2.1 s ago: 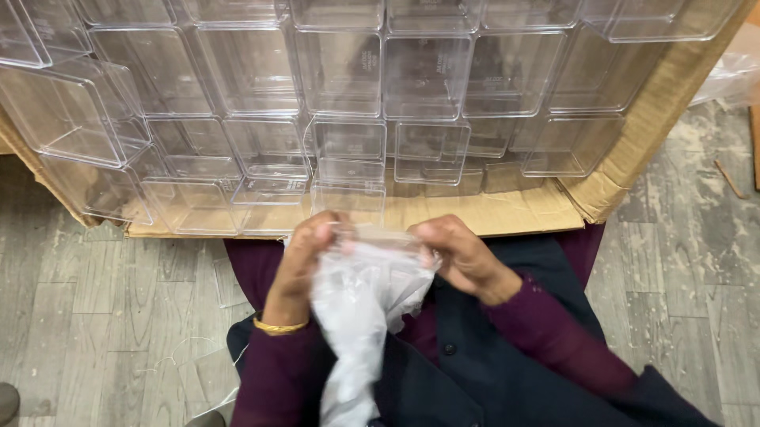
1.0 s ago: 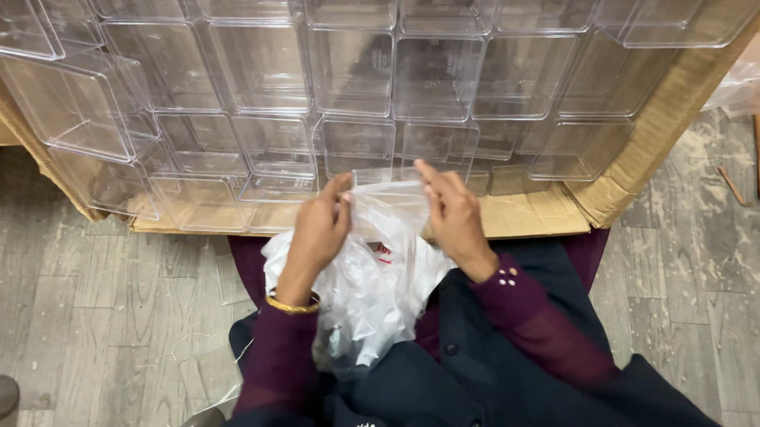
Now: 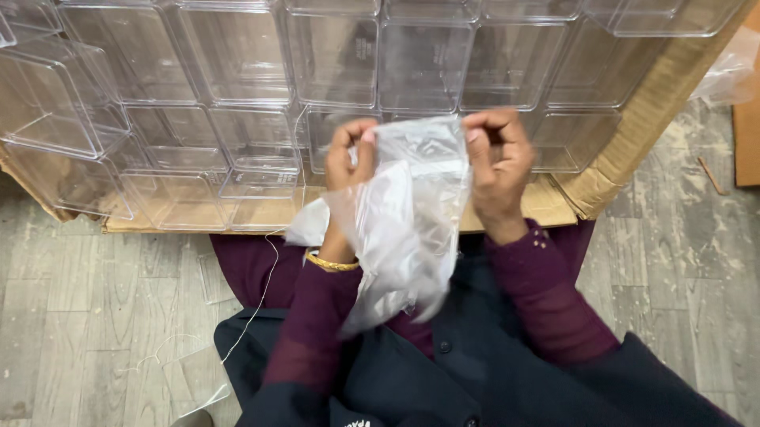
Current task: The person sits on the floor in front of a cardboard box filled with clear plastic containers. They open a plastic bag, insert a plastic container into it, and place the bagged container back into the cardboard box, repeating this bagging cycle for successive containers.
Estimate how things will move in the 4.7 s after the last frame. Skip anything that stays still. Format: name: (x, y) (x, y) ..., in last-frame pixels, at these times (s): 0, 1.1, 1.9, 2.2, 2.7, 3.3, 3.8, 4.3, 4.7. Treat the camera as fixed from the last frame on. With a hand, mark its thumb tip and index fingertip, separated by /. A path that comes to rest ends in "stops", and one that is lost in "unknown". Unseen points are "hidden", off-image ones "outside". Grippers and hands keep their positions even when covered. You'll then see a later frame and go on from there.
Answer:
clear plastic bag: (404, 219) (443, 118) (427, 265) (652, 199) (640, 180) hidden hidden hidden hidden
clear plastic container: (416, 164) (436, 134) (431, 294) (638, 227) (642, 182) hidden hidden hidden hidden
clear plastic bag: hidden hidden hidden hidden hidden (461, 261) (448, 259) (451, 253) (451, 245)
bunch of plastic bags: (327, 223) (412, 217) (318, 189) (399, 268) (402, 246) (385, 242) (381, 246) (389, 250) (384, 259)
left hand: (370, 138)/(375, 133) (377, 97)/(372, 108) (447, 131)/(432, 129) (392, 157)/(390, 142) (376, 153)/(380, 143) (406, 160)/(425, 155) (413, 186)/(419, 168) (420, 188)/(425, 177) (419, 185)/(426, 194)
right hand: (473, 132)/(471, 130) (472, 90)/(480, 79) (479, 250)/(438, 219) (690, 192)/(657, 165) (661, 168)/(647, 164) (421, 201)/(419, 168) (437, 185)/(437, 180) (453, 183)/(447, 172) (463, 183)/(452, 183)

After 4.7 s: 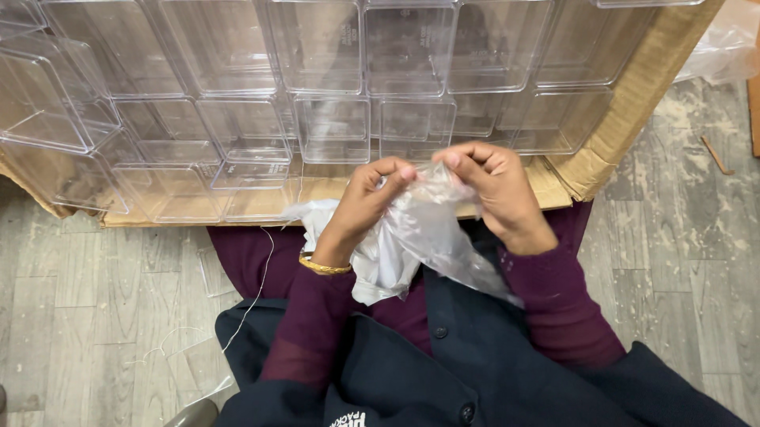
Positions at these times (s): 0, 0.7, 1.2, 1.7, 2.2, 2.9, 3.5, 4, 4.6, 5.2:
clear plastic bag: (442, 225) (433, 212) (433, 177) (427, 188) (451, 184) (439, 157) (598, 225) (688, 91) hidden hidden
clear plastic container: (416, 128) (416, 128) (416, 128) (421, 127) (447, 149) (439, 138) (592, 252) (687, 99) hidden hidden
clear plastic bag: hidden hidden hidden hidden hidden hidden hidden (482, 168) (461, 189) (525, 211)
bunch of plastic bags: (374, 243) (373, 236) (355, 211) (337, 204) (335, 199) (322, 191) (433, 204) (409, 210) (398, 230) (417, 223)
left hand: (406, 165)/(414, 174) (356, 150)/(364, 164) (381, 120)/(372, 112) (379, 126)/(377, 114) (404, 130)/(414, 124) (391, 81)/(383, 84) (453, 123)/(447, 115) (427, 135)/(427, 120) (436, 155)/(443, 148) (450, 152)/(441, 168)
right hand: (450, 160)/(439, 162) (516, 155)/(500, 188) (474, 111)/(472, 107) (477, 140)/(464, 115) (494, 126)/(486, 130) (487, 85)/(473, 88) (685, 185)/(643, 184) (718, 93)/(712, 96) (472, 159)/(469, 151) (647, 176)/(602, 206)

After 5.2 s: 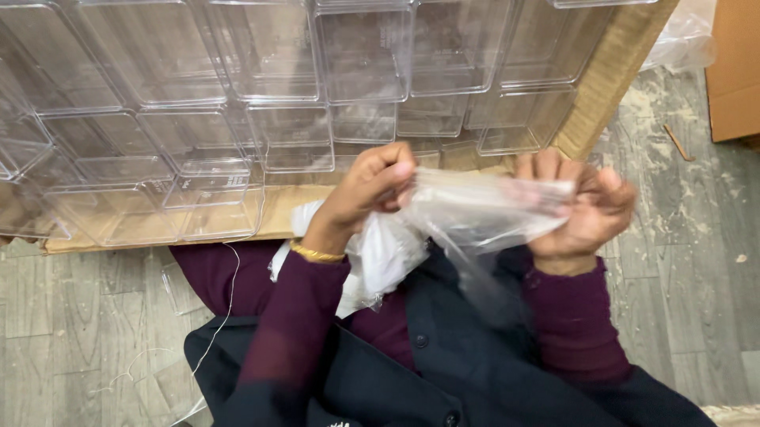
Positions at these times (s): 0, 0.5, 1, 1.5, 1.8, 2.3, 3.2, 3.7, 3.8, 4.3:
clear plastic bag: (487, 225) (533, 180) (511, 221) (454, 221) (415, 181) (401, 188) (673, 63) hidden hidden hidden
clear plastic container: (525, 123) (531, 121) (524, 151) (463, 171) (412, 113) (404, 182) (667, 78) hidden hidden hidden
bunch of plastic bags: (374, 243) (366, 188) (368, 190) (328, 214) (313, 193) (342, 229) (388, 220) (406, 208) (406, 215) (413, 195)
left hand: (404, 166)/(397, 181) (482, 117)/(472, 116) (481, 131)/(481, 112) (422, 144)/(434, 144) (362, 87)/(367, 74) (353, 96)/(348, 101) (377, 114)/(388, 103) (381, 106)/(395, 91) (386, 110)/(402, 96) (371, 129)/(381, 110)
right hand: (609, 184)/(565, 216) (586, 106)/(584, 105) (569, 163)/(573, 148) (523, 158)/(513, 154) (478, 93)/(479, 85) (444, 104)/(427, 114) (745, 70)/(728, 70) (648, 67)/(676, 30) (448, 194)/(470, 130) (536, 80)/(578, 45)

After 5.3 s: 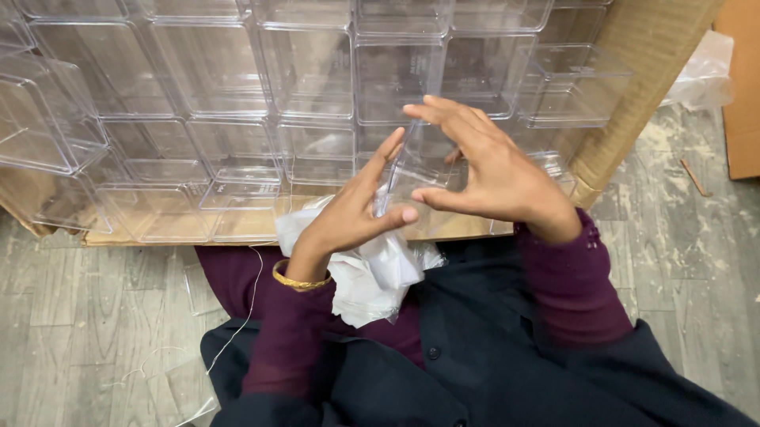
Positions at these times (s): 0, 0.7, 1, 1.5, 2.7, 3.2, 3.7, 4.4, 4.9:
clear plastic container: (422, 166) (358, 164) (394, 182) (405, 177) (411, 175) (415, 178) (417, 181) (391, 164) (389, 168)
clear plastic lid: hidden hidden (453, 173) (449, 176) (451, 175) (453, 181) (454, 183) (431, 162) (427, 168)
bunch of plastic bags: (374, 249) (347, 231) (365, 246) (370, 247) (379, 254) (380, 258) (386, 266) (347, 235) (346, 236)
left hand: (420, 218)/(401, 128) (314, 174)/(344, 118) (346, 177)/(401, 142) (372, 166)/(405, 144) (417, 245)/(394, 113) (418, 253)/(399, 124) (421, 264)/(402, 123) (409, 227)/(404, 109) (410, 229)/(411, 111)
right hand: (418, 201)/(407, 106) (482, 204)/(484, 189) (453, 156)/(465, 124) (438, 238)/(459, 110) (431, 245)/(471, 110) (439, 251)/(461, 120) (441, 248)/(468, 118) (421, 220)/(437, 109) (424, 220)/(428, 114)

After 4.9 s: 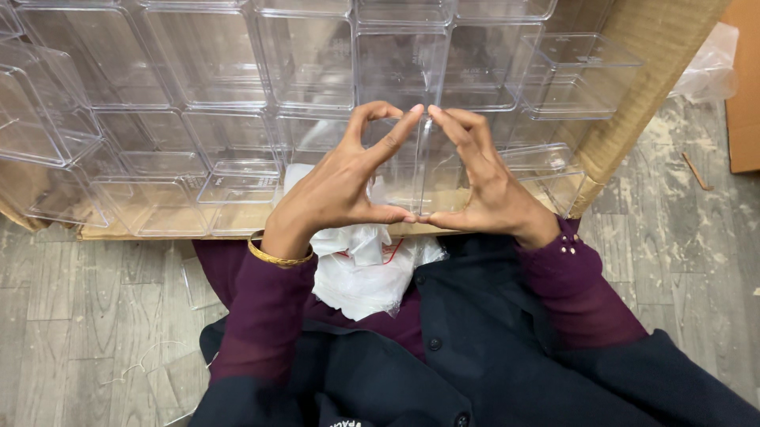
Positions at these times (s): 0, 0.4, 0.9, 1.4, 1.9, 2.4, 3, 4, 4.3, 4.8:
clear plastic container: (394, 166) (395, 166) (392, 163) (408, 196) (420, 192) (423, 193) (425, 193) (404, 190) (420, 165) (420, 165)
clear plastic lid: (433, 166) (434, 166) (428, 165) (442, 199) (443, 192) (445, 191) (447, 190) (518, 193) hidden hidden
bunch of plastic bags: (350, 235) (351, 236) (356, 246) (316, 228) (319, 225) (319, 223) (325, 218) (315, 272) (330, 268) (358, 242)
left hand: (415, 229)/(418, 108) (418, 228)/(423, 110) (408, 206)/(408, 111) (448, 264)/(403, 153) (440, 238)/(411, 144) (444, 239)/(417, 145) (448, 238)/(412, 136) (392, 200)/(370, 180) (386, 194)/(369, 178) (375, 148)/(371, 141)
right hand: (428, 219)/(435, 111) (429, 221)/(433, 112) (421, 221)/(430, 111) (442, 183)/(433, 142) (442, 179)/(434, 136) (444, 178)/(430, 137) (445, 161)/(425, 137) (544, 183)/(505, 126) (592, 266)/(616, 212) (436, 210)/(433, 181)

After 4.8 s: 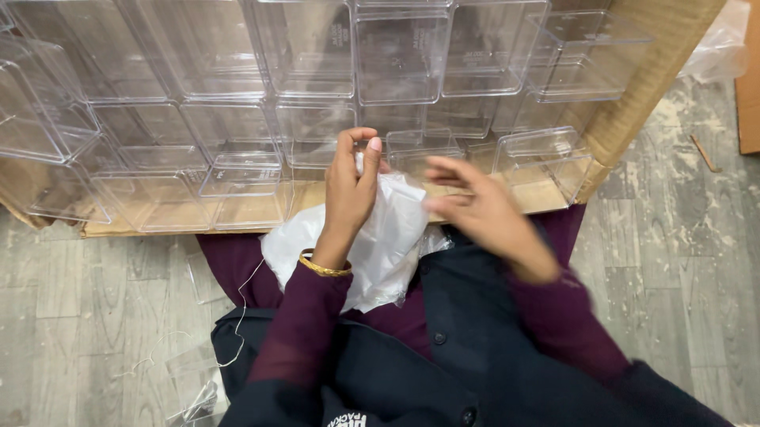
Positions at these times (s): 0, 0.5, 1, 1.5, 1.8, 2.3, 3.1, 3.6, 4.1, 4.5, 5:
clear plastic container: (422, 160) (422, 160) (422, 160) (422, 160) (422, 160) (427, 180) (418, 191) (387, 242) (671, 175) (672, 103) hidden
clear plastic bag: hidden (391, 220) (405, 220) (423, 219) (428, 209) (440, 218) (418, 149) (383, 230) (677, 162) (677, 92) hidden
bunch of plastic bags: (362, 237) (362, 241) (364, 246) (351, 254) (337, 244) (297, 250) (278, 264) (249, 242) (352, 217) (363, 217) (405, 217)
left hand: (377, 142)/(372, 135) (391, 155)/(399, 149) (398, 169)/(396, 171) (379, 166)/(369, 181) (387, 155)/(374, 164) (383, 169)/(384, 148) (368, 187)/(369, 196) (342, 122)/(337, 127) (366, 151)/(342, 113) (368, 156)/(374, 154) (424, 157)/(432, 151)
right hand: (440, 204)/(437, 174) (413, 187)/(413, 172) (431, 170)/(423, 165) (539, 153)/(513, 180) (477, 155)/(474, 150) (467, 159)/(460, 146) (449, 179)/(443, 154) (424, 147)/(374, 159) (739, 150)/(706, 111) (710, 94)/(690, 68) (543, 149)/(539, 136)

